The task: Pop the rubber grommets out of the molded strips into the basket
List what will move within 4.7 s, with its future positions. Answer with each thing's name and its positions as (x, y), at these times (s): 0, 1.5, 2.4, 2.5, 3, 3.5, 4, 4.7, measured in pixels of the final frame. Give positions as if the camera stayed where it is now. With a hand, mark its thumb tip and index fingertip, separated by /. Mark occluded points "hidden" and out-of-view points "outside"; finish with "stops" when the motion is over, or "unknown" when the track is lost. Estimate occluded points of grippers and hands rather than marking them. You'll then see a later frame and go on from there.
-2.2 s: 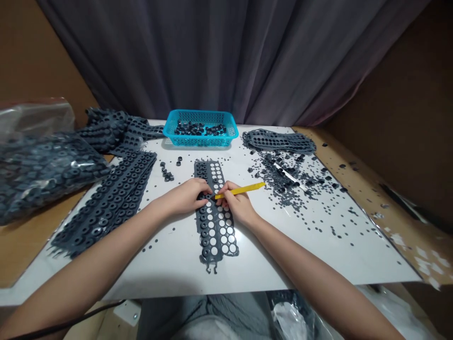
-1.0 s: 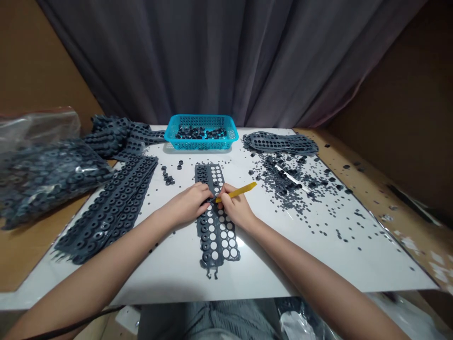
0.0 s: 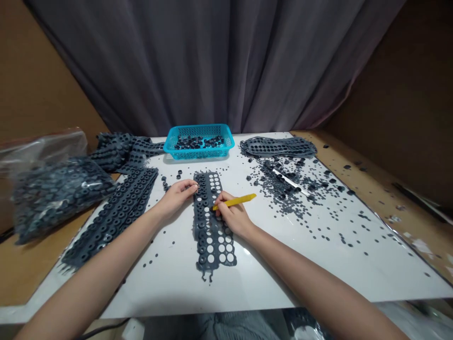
yellow pen-like tool: (235, 201) (225, 267) (244, 197) (237, 200) stops
left hand: (200, 187)/(199, 190) (187, 186)/(195, 190) (221, 282)/(224, 254) (224, 292)/(225, 278) (205, 249)/(209, 247) (205, 211)/(207, 211) (205, 204)/(206, 209) (201, 202)/(204, 202)
right hand: (220, 202)/(217, 206) (213, 277)/(216, 260) (228, 197)/(220, 194) (223, 202)/(216, 198) (222, 203)/(220, 210) (221, 202)/(225, 211) (222, 202)/(224, 211) (221, 200)/(218, 205)

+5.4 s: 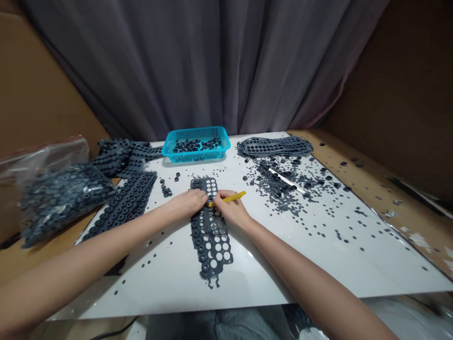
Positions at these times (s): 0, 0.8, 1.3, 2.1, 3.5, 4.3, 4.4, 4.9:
yellow pen-like tool: (227, 199) (227, 200) (235, 196) (217, 294) (224, 196) (233, 198) (232, 199) (225, 202)
left hand: (201, 201)/(202, 206) (200, 196)/(201, 199) (203, 202)/(204, 200) (205, 206)/(205, 203) (201, 202)/(202, 207) (191, 192)/(195, 197) (191, 191)/(195, 199) (188, 196)/(190, 207)
right hand: (217, 200)/(219, 208) (216, 199)/(218, 207) (221, 194)/(217, 197) (218, 290)/(209, 288) (217, 196)/(216, 205) (220, 189)/(215, 192) (219, 188)/(216, 189) (207, 196)/(213, 192)

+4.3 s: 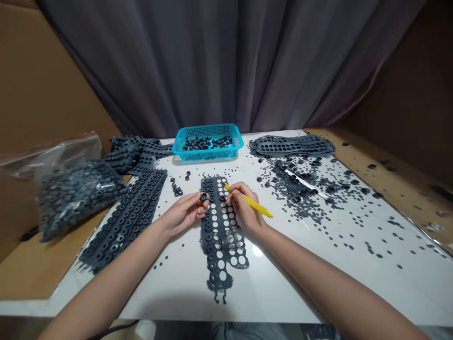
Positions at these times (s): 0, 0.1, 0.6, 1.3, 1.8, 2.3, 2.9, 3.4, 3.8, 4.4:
yellow pen-like tool: (248, 201) (248, 202) (240, 205) (238, 206) (237, 217) (239, 216) (240, 216) (239, 216) (238, 214) (235, 214)
left hand: (204, 193)/(207, 198) (203, 192)/(207, 201) (199, 196)/(202, 209) (197, 190)/(199, 201) (209, 200)/(206, 214) (212, 211)/(209, 202) (211, 210)/(211, 205) (213, 215)/(209, 202) (210, 211)/(212, 209) (207, 209)/(207, 212)
right hand: (233, 191)/(228, 193) (233, 190)/(230, 191) (220, 198)/(226, 194) (216, 202)/(225, 195) (211, 212)/(222, 204) (213, 209)/(225, 201) (215, 207)/(226, 202) stops

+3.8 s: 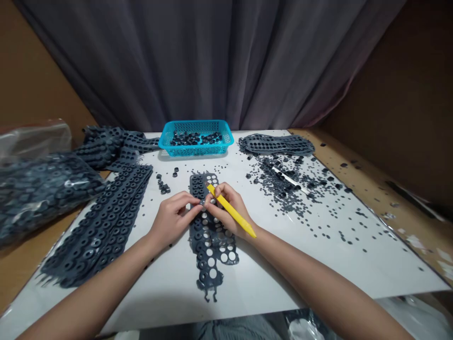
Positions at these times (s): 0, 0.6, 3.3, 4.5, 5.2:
yellow pen-like tool: (231, 211) (227, 210) (280, 214) (237, 182) (227, 186)
dark gray perforated rubber strip: (211, 229) (212, 228) (220, 220) (214, 235) (214, 234)
right hand: (206, 205)/(219, 198) (209, 204)/(219, 197) (261, 205)/(257, 201) (218, 187)/(218, 191) (214, 192)/(215, 199)

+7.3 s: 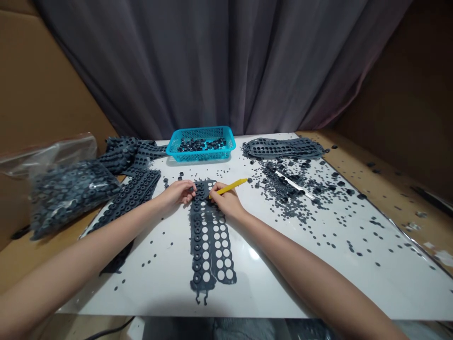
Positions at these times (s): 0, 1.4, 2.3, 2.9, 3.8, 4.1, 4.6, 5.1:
yellow pen-like tool: (229, 188) (223, 178) (225, 177) (223, 178) (223, 172) (226, 173) stops
left hand: (195, 185)/(196, 190) (202, 193)/(204, 192) (201, 185)/(205, 187) (199, 180)/(201, 184) (201, 178)/(202, 181) (189, 158)/(191, 160) (193, 131)/(194, 133) unknown
right hand: (212, 193)/(214, 197) (210, 186)/(211, 189) (211, 183)/(211, 187) (210, 184)/(211, 188) (211, 180)/(212, 183) stops

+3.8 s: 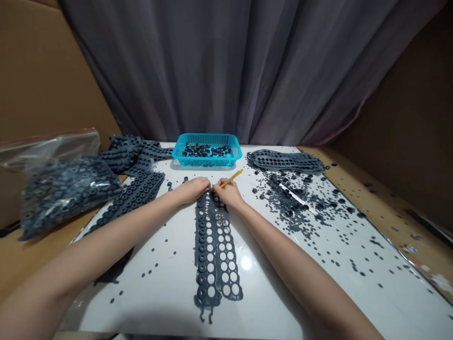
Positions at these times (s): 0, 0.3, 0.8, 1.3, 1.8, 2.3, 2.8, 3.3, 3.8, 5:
yellow pen-like tool: (229, 180) (232, 181) (231, 183) (234, 180) (225, 183) (224, 183) (226, 185) (227, 186) (224, 186) (223, 189)
left hand: (206, 185)/(207, 188) (196, 163)/(197, 165) (200, 136)/(201, 138) unknown

